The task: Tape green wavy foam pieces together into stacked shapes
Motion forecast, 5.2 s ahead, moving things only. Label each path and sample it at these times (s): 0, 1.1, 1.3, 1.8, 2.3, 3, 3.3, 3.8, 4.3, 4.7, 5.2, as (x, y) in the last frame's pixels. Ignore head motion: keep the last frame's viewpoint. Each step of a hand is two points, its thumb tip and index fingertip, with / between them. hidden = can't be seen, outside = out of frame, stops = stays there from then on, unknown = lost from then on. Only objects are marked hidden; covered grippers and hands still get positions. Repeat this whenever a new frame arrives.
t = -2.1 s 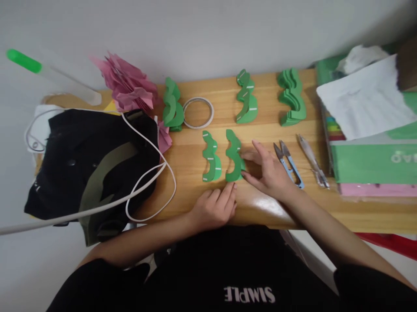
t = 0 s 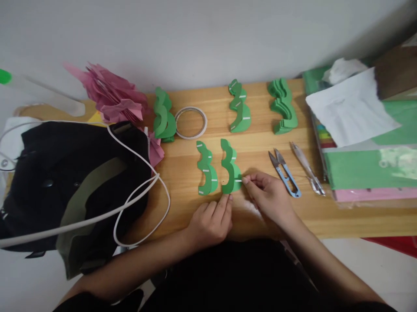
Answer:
left hand: (229, 213)/(231, 198) (228, 213)/(230, 198) (228, 213)/(230, 197) (228, 213)/(230, 197) (228, 213)/(230, 198) (229, 213)/(233, 197) (228, 212)/(231, 198) (228, 213)/(231, 197) (227, 215)/(231, 199) (197, 169)/(201, 161) (215, 127)/(209, 116)
right hand: (241, 177)/(243, 186) (242, 178)/(242, 185) (242, 178)/(242, 185) (241, 179)/(241, 185) (239, 180)/(240, 184) (237, 178)/(241, 185) (237, 177)/(244, 188) (246, 192)/(238, 179) (246, 193)/(236, 183) (267, 170)/(257, 169) (292, 186)/(287, 172)

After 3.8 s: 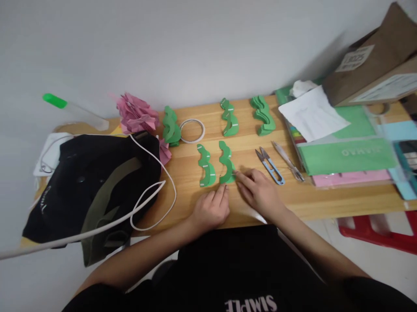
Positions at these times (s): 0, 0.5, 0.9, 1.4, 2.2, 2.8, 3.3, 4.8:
white tape roll: (192, 131) (192, 131) (192, 131) (191, 126) (224, 144) (227, 144) (233, 157) (231, 168)
blue-handled thread snips: (270, 166) (270, 166) (270, 166) (271, 166) (274, 102) (269, 70) (273, 68) (267, 129)
left hand: (226, 202)/(228, 189) (225, 202)/(228, 189) (198, 162)/(201, 158) (212, 132)/(207, 125) (231, 146)/(221, 122) (234, 136)/(222, 118) (246, 151)/(235, 132) (241, 156)/(246, 144)
right hand: (240, 182)/(233, 174) (241, 184)/(232, 178) (255, 162)/(248, 164) (278, 176)/(274, 166) (250, 120)/(232, 113) (231, 109)/(229, 111) (242, 104)/(233, 116) (270, 128)/(280, 168)

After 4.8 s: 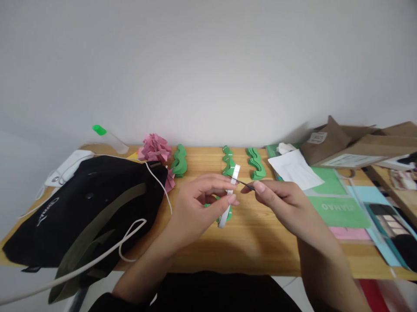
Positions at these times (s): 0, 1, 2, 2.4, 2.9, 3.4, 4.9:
white tape roll: (226, 206) (226, 206) (228, 206) (230, 207) (232, 209) (232, 210) (195, 159)
blue-handled thread snips: (249, 186) (249, 186) (252, 186) (254, 186) (256, 187) (256, 188) (266, 184)
small white tape strip: hidden hidden hidden hidden hidden (240, 175) (254, 173)
left hand: (234, 198)/(238, 191) (235, 200)/(239, 193) (236, 200)/(240, 194) (239, 199)/(243, 196) (241, 202)/(244, 199) (240, 202)/(241, 199) (205, 159)/(212, 141)
right hand: (253, 184)/(262, 212) (251, 184)/(254, 206) (253, 185)/(261, 208) (256, 186)/(258, 203) (259, 188)/(258, 206) (257, 190)/(254, 203) (271, 188)/(260, 192)

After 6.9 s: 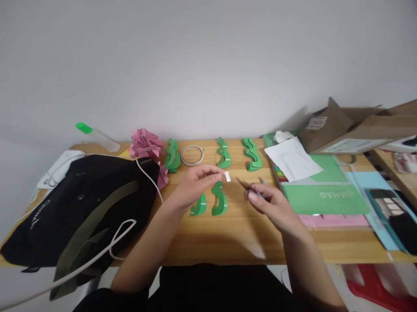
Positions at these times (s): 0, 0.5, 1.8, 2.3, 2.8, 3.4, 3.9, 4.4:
blue-handled thread snips: (251, 191) (249, 180) (248, 180) (248, 180) (249, 176) (238, 191) (237, 190) (236, 188)
small white tape strip: (227, 177) (232, 181) (232, 180) (233, 181) (235, 180) (225, 171) stops
left hand: (222, 176)/(224, 177) (223, 181)/(229, 182) (230, 184)/(229, 186) (229, 183)/(230, 188) (231, 183)/(232, 189) (226, 174)/(224, 176) (226, 175)/(223, 178) (226, 176)/(225, 180)
right hand: (243, 193)/(246, 204) (234, 184)/(235, 190) (234, 185)/(234, 189) (235, 185)/(234, 188) (240, 181)/(235, 181) (239, 182)/(229, 195) (238, 185)/(230, 198) (238, 185)/(232, 198)

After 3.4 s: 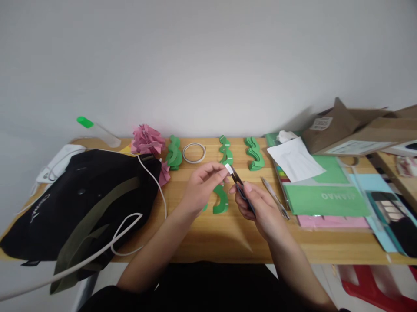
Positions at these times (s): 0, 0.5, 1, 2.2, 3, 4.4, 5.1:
blue-handled thread snips: (242, 190) (241, 189) (240, 187) (238, 183) (239, 184) (241, 190) (240, 199)
small white tape strip: (229, 169) (229, 171) (230, 172) (230, 173) (230, 172) (229, 175) (227, 185)
small white tape strip: hidden hidden hidden hidden hidden (226, 177) (220, 156)
left hand: (230, 172)/(227, 174) (230, 174)/(227, 177) (231, 174)/(228, 179) (231, 176)/(228, 179) (230, 175)/(228, 180) (230, 181)/(226, 180) (224, 183)/(222, 161)
right hand: (243, 181)/(233, 194) (243, 184)/(233, 196) (243, 183)/(235, 197) (245, 187)/(234, 201) (245, 186)/(234, 200) (237, 197)/(233, 197) (239, 204)/(239, 198)

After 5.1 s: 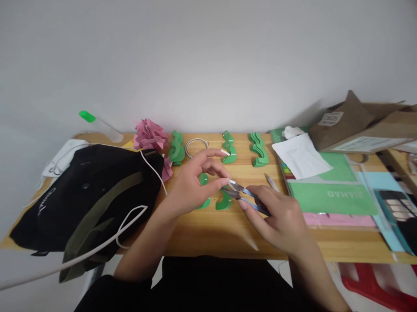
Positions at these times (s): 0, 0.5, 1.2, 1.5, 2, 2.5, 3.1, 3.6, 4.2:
blue-handled thread snips: (246, 197) (246, 196) (260, 188) (263, 197) stops
small white tape strip: (232, 182) (216, 187) (200, 192) (194, 194) (218, 206) (221, 212) (235, 180) (220, 169) (217, 170)
small white tape strip: (225, 152) (227, 156) (200, 160) (183, 185) (207, 195) (212, 199) hidden hidden hidden
left hand: (229, 180)/(227, 157) (226, 182)/(229, 160) (206, 181)/(203, 165) (183, 202)/(185, 190) (205, 215)/(209, 199) (209, 222)/(213, 204) (227, 219)/(229, 194) (228, 219)/(228, 194) unknown
right hand: (243, 201)/(243, 195) (241, 198)/(243, 196) (259, 193)/(261, 186) (262, 205)/(266, 195) (224, 205)/(223, 204) (227, 211)/(228, 215) (236, 182)/(239, 183) (222, 168)/(225, 173) (220, 169)/(220, 173)

